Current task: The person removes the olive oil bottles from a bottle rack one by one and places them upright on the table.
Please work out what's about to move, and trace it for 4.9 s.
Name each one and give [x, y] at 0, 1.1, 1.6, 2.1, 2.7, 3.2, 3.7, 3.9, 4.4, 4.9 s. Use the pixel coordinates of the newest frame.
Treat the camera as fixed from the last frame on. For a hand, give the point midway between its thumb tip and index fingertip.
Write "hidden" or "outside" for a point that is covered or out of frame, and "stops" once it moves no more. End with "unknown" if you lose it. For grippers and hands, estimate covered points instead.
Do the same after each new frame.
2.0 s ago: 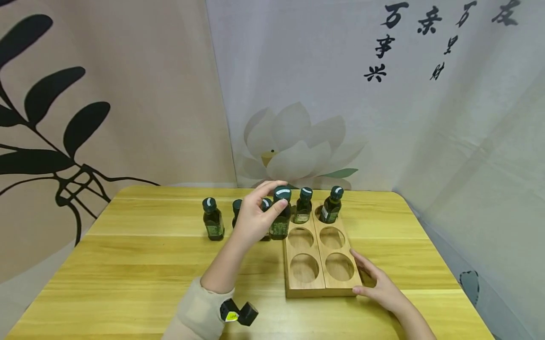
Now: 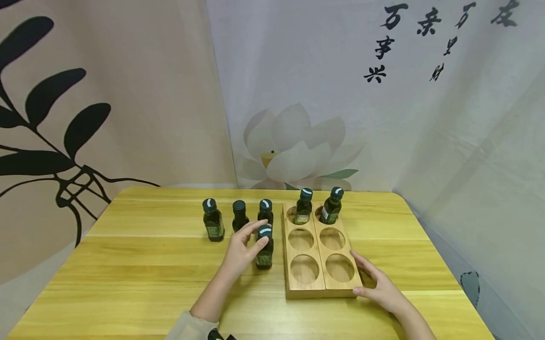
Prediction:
dark green olive oil bottle: [303, 208] [303, 208] [303, 208] [303, 206] [303, 207] [304, 202] [307, 195] [308, 190] [304, 187] [278, 192]
left hand: [263, 229] [302, 198] [304, 189] [302, 190] [304, 191] [306, 184] [307, 173] [309, 168] [307, 159] [280, 162]

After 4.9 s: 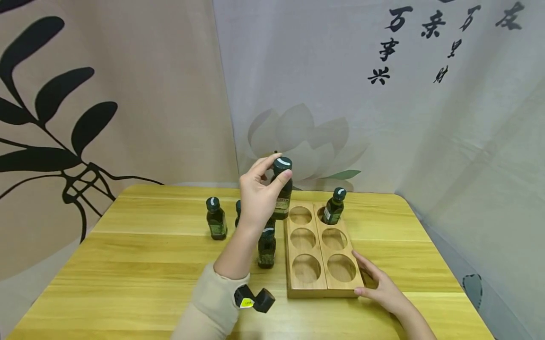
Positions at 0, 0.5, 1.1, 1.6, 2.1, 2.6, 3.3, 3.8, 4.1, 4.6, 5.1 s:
dark green olive oil bottle: [282, 191] [252, 194] [240, 214] [241, 236] [240, 245] stops
left hand: [283, 162] [252, 167] [235, 191] [237, 214] [236, 225] [236, 229] [238, 216] [269, 210] [296, 210] [324, 203] [332, 191]

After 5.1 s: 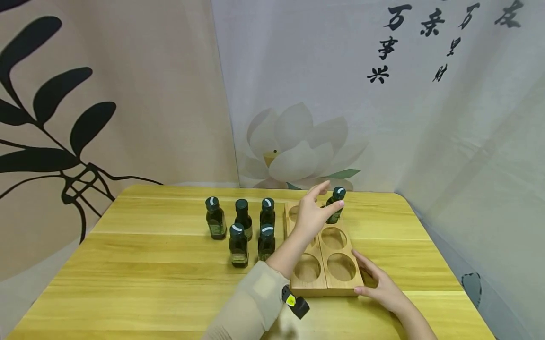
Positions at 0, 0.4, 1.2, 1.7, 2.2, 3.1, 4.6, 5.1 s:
dark green olive oil bottle: [334, 207] [334, 207] [335, 206] [335, 205] [336, 201] [337, 184] [273, 181] [230, 183]
left hand: [332, 190] [334, 188] [336, 190] [337, 190] [339, 184] [341, 161] [275, 154] [223, 155]

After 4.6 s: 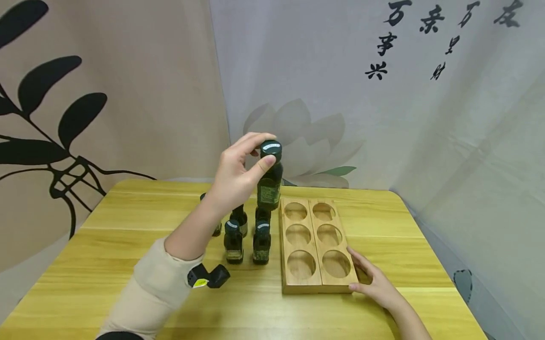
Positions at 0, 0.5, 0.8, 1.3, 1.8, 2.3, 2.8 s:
dark green olive oil bottle: [270, 178] [226, 180] [206, 183] [201, 202] [201, 219] [203, 234] [202, 240]
left hand: [273, 150] [219, 151] [198, 157] [192, 179] [193, 199] [195, 214] [195, 222]

